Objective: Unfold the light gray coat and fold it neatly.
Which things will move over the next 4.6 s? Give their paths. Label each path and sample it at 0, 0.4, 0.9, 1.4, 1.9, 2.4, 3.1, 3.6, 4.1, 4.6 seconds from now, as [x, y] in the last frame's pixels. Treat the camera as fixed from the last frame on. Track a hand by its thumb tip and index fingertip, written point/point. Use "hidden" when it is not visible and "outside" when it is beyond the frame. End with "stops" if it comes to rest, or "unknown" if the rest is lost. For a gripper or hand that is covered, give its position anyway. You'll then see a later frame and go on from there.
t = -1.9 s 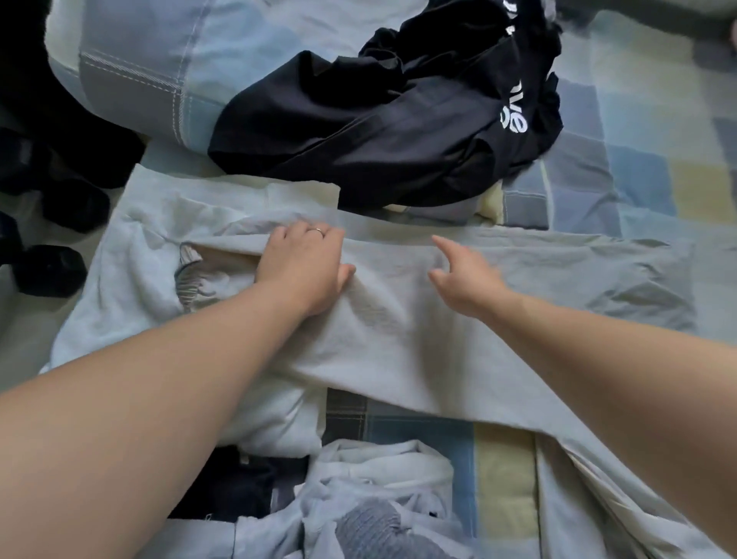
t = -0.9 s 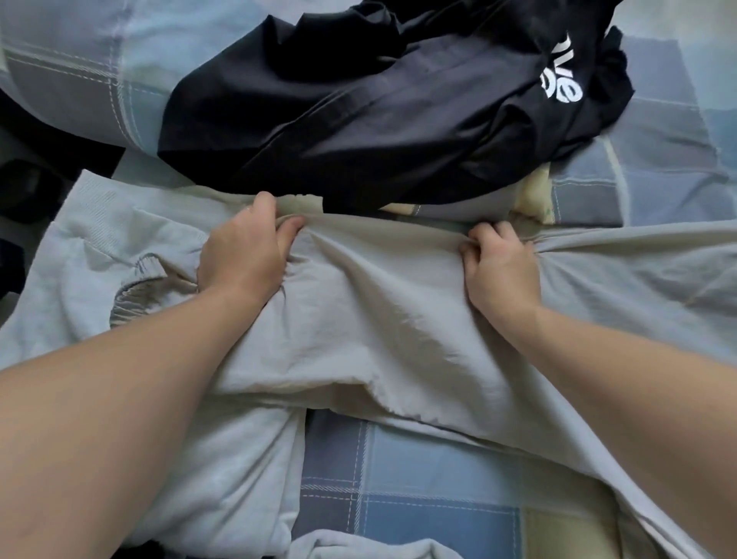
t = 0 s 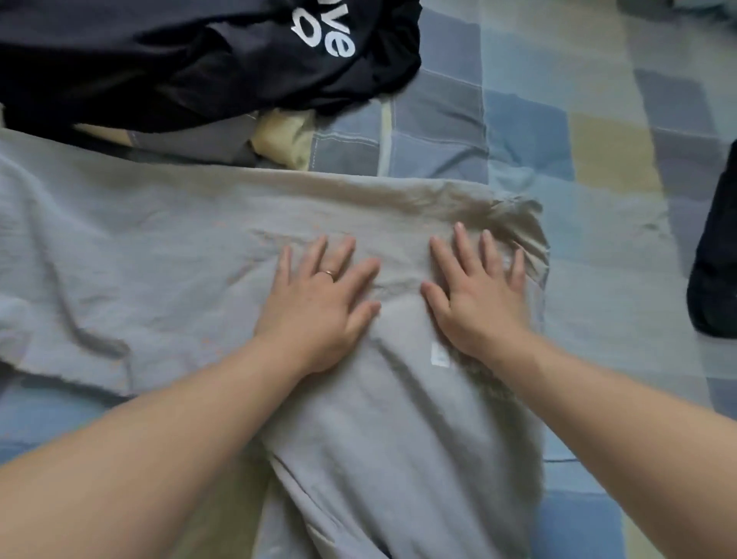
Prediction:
light gray coat: [397, 380] [383, 390] [369, 362] [392, 398] [394, 400] [398, 391] [387, 387] [387, 397] [378, 412] [378, 412]
left hand: [372, 297]/[366, 249] [403, 328]/[394, 282] outside outside outside outside outside outside outside outside
right hand: [427, 276]/[438, 232] [465, 307]/[479, 261] outside outside outside outside outside outside outside outside

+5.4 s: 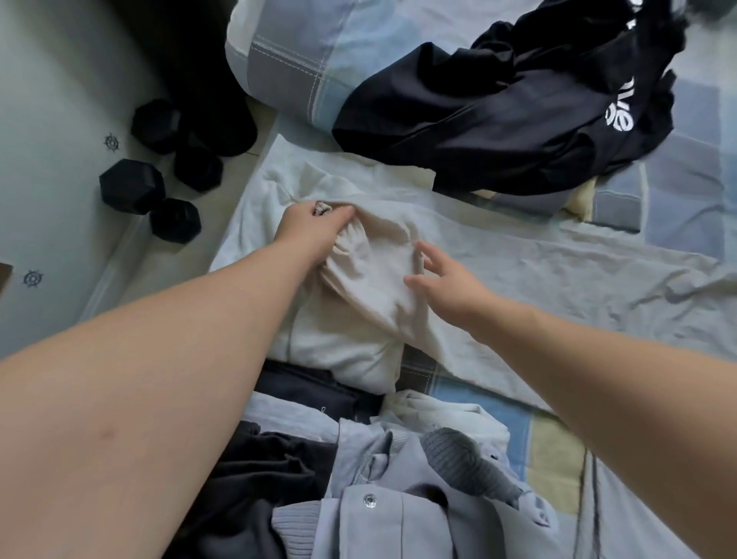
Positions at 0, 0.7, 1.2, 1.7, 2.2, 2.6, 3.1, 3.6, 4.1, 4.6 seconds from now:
light gray coat: [587, 300] [627, 435] [625, 337] [597, 434] [556, 414] [552, 431] [555, 423] [559, 413] [573, 387] [581, 393]
left hand: [357, 210]/[345, 223] outside outside outside [683, 370]/[668, 329] [658, 368]/[645, 327] [676, 396]/[666, 354] [670, 498]/[655, 444] outside outside
right hand: [408, 274]/[419, 239] outside outside outside [709, 380]/[702, 340] [673, 377]/[682, 339] [694, 402]/[699, 361] [688, 494]/[697, 449] outside outside

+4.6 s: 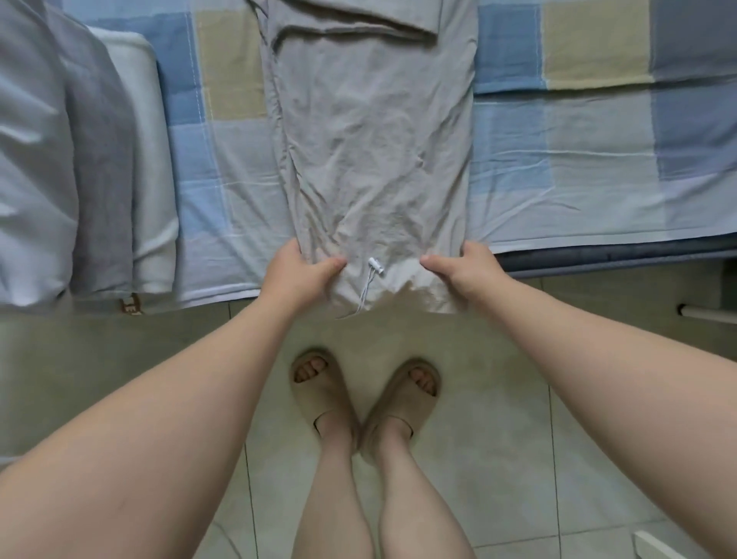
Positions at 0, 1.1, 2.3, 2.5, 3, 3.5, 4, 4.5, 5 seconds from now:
light gray coat: [374, 81] outside [359, 52] [359, 58] outside outside outside [362, 78] [360, 60]
left hand: [341, 258]/[324, 249] [179, 234]/[219, 236] [292, 82]/[214, 70] [293, 61]/[232, 66] outside outside outside [350, 70]/[338, 31] [328, 64]/[296, 14]
right hand: [418, 258]/[434, 253] [692, 168]/[719, 153] [448, 88]/[494, 74] [431, 73]/[465, 86] outside outside [447, 1]/outside [375, 88]/[384, 41] [397, 70]/[410, 15]

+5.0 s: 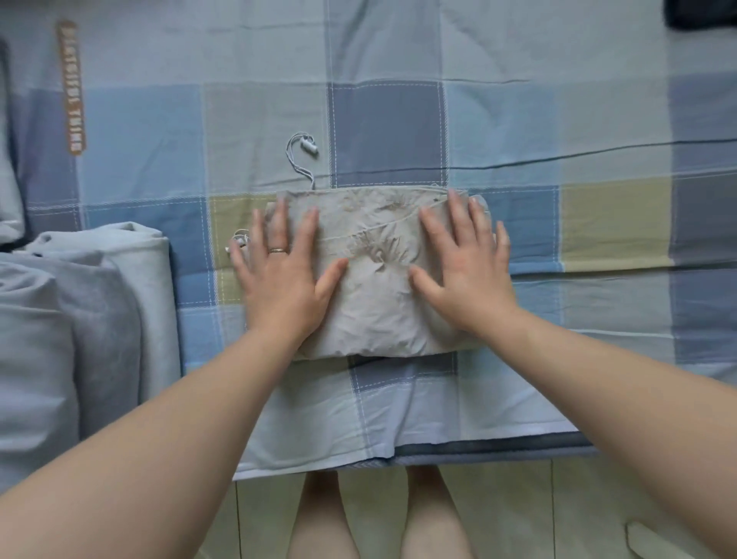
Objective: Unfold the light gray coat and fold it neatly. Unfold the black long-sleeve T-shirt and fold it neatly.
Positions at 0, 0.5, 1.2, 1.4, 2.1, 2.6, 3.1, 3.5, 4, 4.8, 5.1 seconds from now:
light gray coat: [374, 271] [378, 273] outside outside outside outside outside stops
left hand: [342, 258]/[311, 207] [312, 249]/[278, 246] unknown
right hand: [411, 266]/[426, 207] [444, 260]/[470, 244] unknown

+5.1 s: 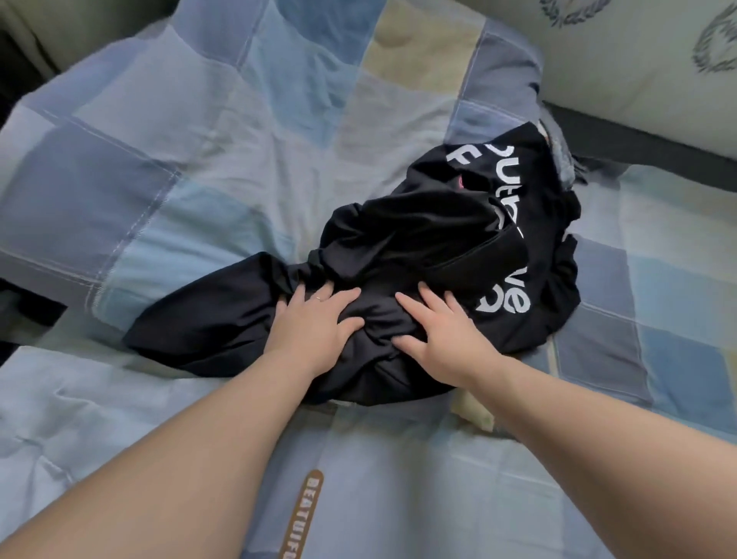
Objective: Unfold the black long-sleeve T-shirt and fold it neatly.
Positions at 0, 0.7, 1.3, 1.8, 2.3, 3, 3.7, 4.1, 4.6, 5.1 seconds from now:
black long-sleeve T-shirt with white lettering: [391, 282] [613, 368] hidden hidden hidden hidden hidden hidden hidden hidden

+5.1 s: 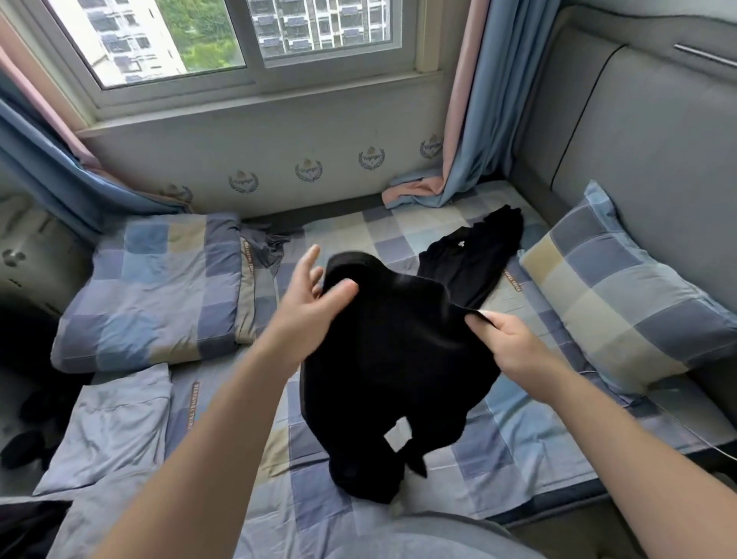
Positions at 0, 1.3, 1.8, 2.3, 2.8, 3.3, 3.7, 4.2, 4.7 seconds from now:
black long-sleeve T-shirt with white lettering: [391, 369] [432, 377] [414, 377] [365, 371] [415, 367] [404, 373] [325, 368] [376, 383] [425, 406]
left hand: [351, 283]/[334, 250] [459, 396]/[443, 368] [361, 272]/[382, 286] [338, 235]/[363, 246] [317, 267]/[296, 240] [348, 247]/[357, 267] [340, 226]/[357, 238] [258, 268]/[261, 281] [362, 296]/[358, 316]
right hand: [463, 317]/[446, 331] [443, 287]/[428, 290] [504, 278]/[502, 273] [396, 372]/[390, 369] [441, 275]/[427, 293] [465, 338]/[468, 341] [349, 386]/[351, 350] [405, 313]/[425, 337] [400, 332]/[416, 321]

